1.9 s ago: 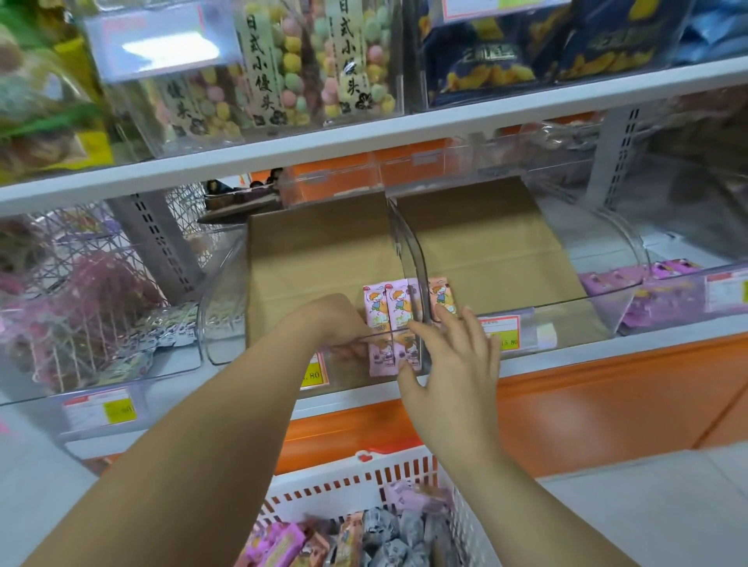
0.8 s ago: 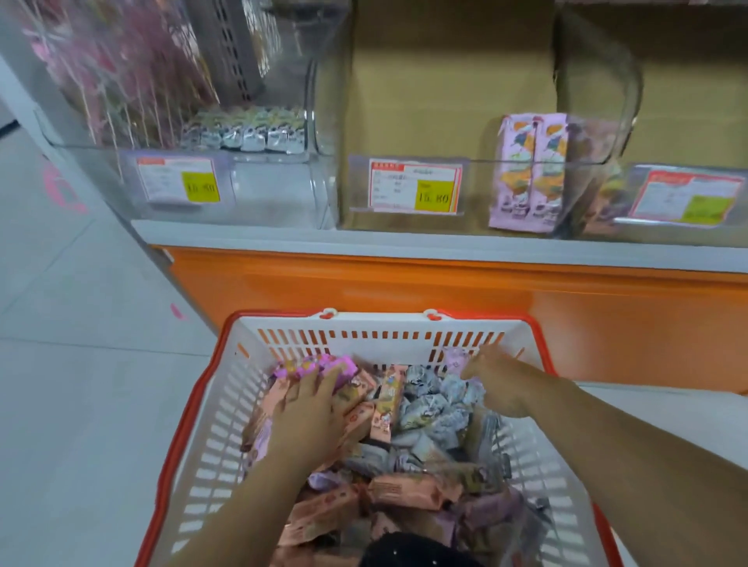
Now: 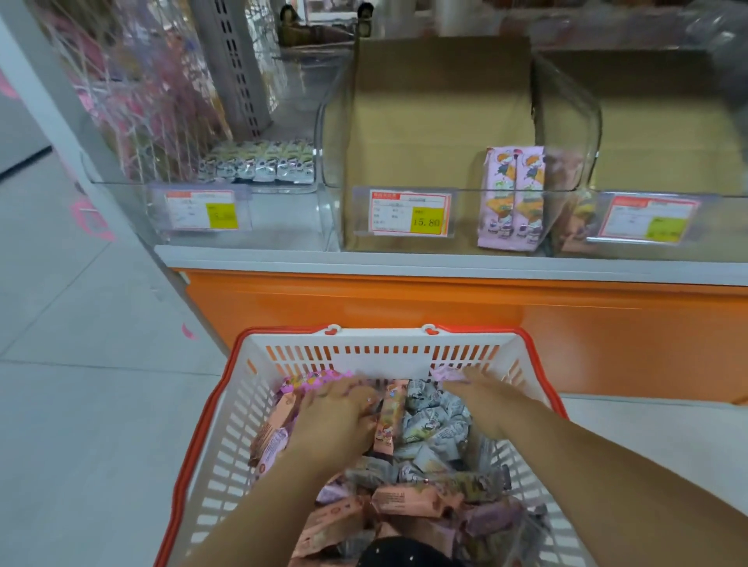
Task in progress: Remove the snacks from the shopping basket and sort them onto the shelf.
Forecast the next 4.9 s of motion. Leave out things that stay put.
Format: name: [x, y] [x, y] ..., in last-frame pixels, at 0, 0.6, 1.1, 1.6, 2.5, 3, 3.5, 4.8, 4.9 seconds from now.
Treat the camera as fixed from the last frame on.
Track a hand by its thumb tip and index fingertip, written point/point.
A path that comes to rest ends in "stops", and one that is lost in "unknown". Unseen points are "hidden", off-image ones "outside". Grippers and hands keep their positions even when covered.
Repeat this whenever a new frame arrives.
light pink snack packet: [446, 375] [443, 402] [410, 332] [441, 271] [449, 165] [463, 203] [469, 199] stops
left hand: [371, 407]/[378, 382] [361, 414]/[350, 378] [352, 366]/[376, 342] [423, 308]/[428, 313] [470, 159]/[457, 149] [469, 182]/[455, 200] [384, 295]/[403, 291] [328, 432]/[326, 395] [329, 434]/[330, 396]
right hand: [495, 407]/[439, 373] [462, 395]/[445, 381] [425, 351]/[417, 321] [458, 303]/[513, 278] [559, 223]/[577, 157] [558, 227]/[563, 169] [491, 356]/[469, 344] [388, 423]/[383, 408] [390, 430]/[380, 422]

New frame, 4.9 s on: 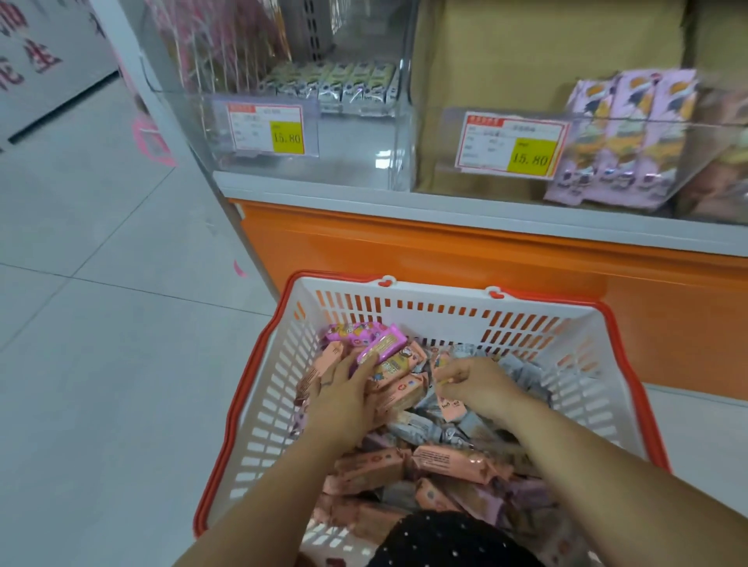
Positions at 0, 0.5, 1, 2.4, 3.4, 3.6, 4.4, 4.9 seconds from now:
orange snack packet: [446, 386] [550, 303] outside outside outside stops
orange snack packet: [397, 365] [397, 365] [397, 365] [397, 365] [397, 365] [397, 365] [516, 383] outside
left hand: [374, 386]/[376, 349] [494, 322]/[493, 297] outside outside [453, 380]/[459, 380] [480, 413]/[487, 412] [517, 403]/[542, 367] outside
right hand: [438, 391]/[428, 382] [558, 323]/[566, 317] outside outside [596, 377]/[582, 352] [595, 379]/[581, 357] [602, 389]/[574, 338] outside

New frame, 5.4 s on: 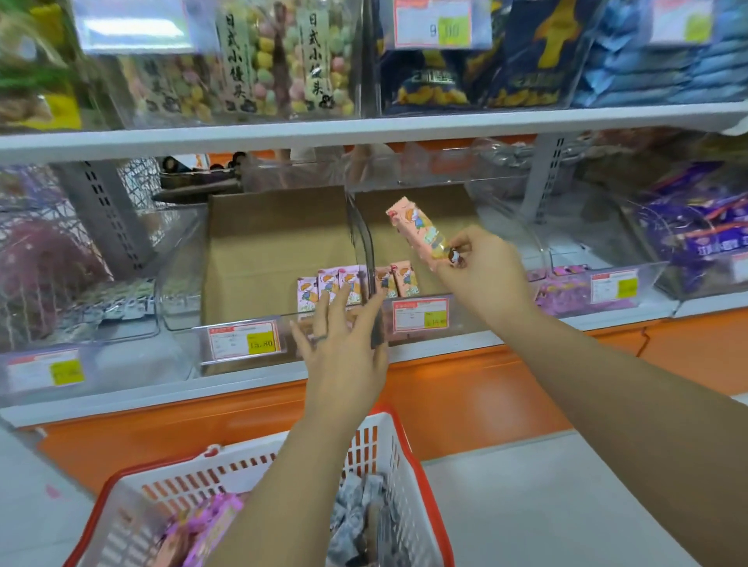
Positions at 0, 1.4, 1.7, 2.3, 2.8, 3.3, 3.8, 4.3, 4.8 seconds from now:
orange snack packet: [421, 233] [425, 280] stops
orange snack packet: hidden hidden hidden [251, 519] [294, 492] [379, 390] [456, 325] [450, 254] [442, 276]
left hand: [380, 335]/[379, 280] [348, 397]/[356, 371] [278, 475]/[288, 450] [224, 557]/[228, 510] [270, 507]/[283, 470] [368, 400]/[381, 348] [406, 339]/[394, 282] [399, 327]/[392, 279] [399, 328]/[390, 278]
right hand: [429, 255]/[444, 248] [382, 392]/[378, 398] [369, 477]/[367, 459] [350, 505]/[350, 482] [326, 487]/[311, 440] [369, 420]/[378, 392] [454, 338]/[477, 323] [455, 256]/[457, 256] [460, 278]/[461, 291]

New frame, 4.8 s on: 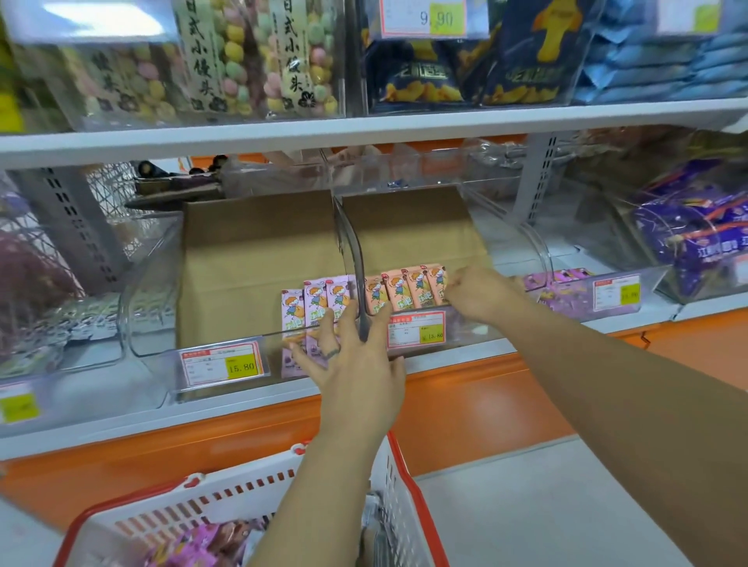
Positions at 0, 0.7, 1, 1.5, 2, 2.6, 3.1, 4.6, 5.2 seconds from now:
orange snack packet: outside outside outside outside [305, 434] [401, 365] [451, 249] [461, 287] [461, 287]
left hand: [393, 345]/[382, 291] [238, 488]/[250, 475] outside outside [300, 453]/[300, 411] [401, 378]/[397, 361] [393, 332]/[388, 287] [246, 423]/[253, 397] outside
right hand: [456, 288]/[458, 302] [336, 483]/[332, 480] [363, 539]/[371, 494] [369, 526]/[372, 483] [316, 428]/[316, 435] [395, 355]/[384, 362] [443, 260]/[457, 233] [276, 496]/[274, 476] outside/[213, 536]

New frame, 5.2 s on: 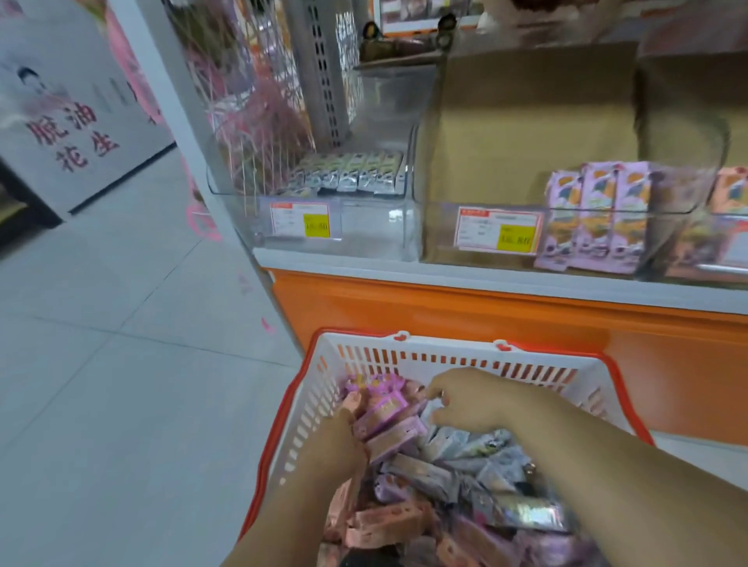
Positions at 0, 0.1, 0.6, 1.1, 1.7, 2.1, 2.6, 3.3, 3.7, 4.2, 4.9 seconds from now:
orange snack packet: [352, 406] [351, 406] [381, 377] [727, 303] outside outside outside outside outside stops
left hand: [362, 433]/[357, 403] [362, 439]/[354, 413] [393, 356]/[385, 357] [730, 241]/[704, 214] outside outside outside outside [558, 326]/[574, 307] [408, 408]/[408, 383] [406, 404]/[416, 393]
right hand: [428, 408]/[422, 386] [420, 407]/[424, 393] [390, 390]/[395, 376] outside/[725, 295] outside outside outside outside [698, 338]/[679, 349] [571, 422]/[562, 412] [564, 432]/[563, 422]

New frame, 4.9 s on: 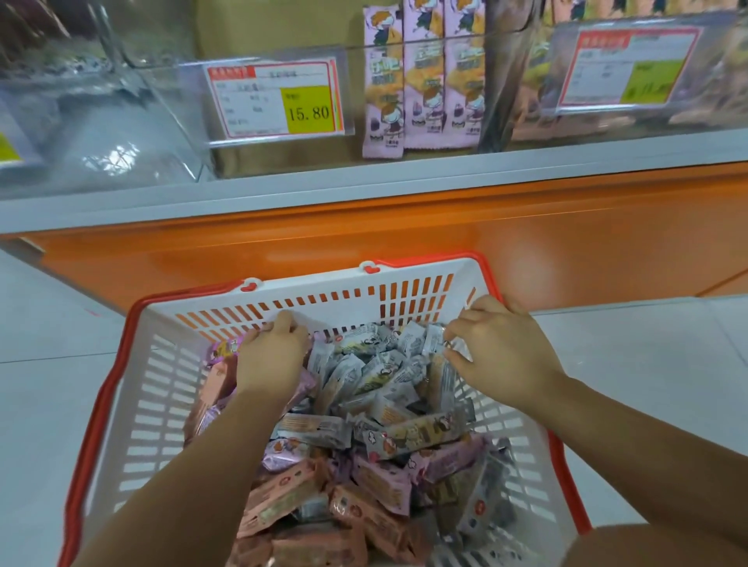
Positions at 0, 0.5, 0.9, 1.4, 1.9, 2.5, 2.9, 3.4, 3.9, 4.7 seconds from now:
orange snack packet: hidden [395, 294] [619, 156] outside outside outside outside outside stops
left hand: [286, 358]/[295, 343] [406, 410]/[402, 328] unknown
right hand: [443, 345]/[444, 333] [436, 268]/[421, 269] [685, 85]/[561, 130] unknown

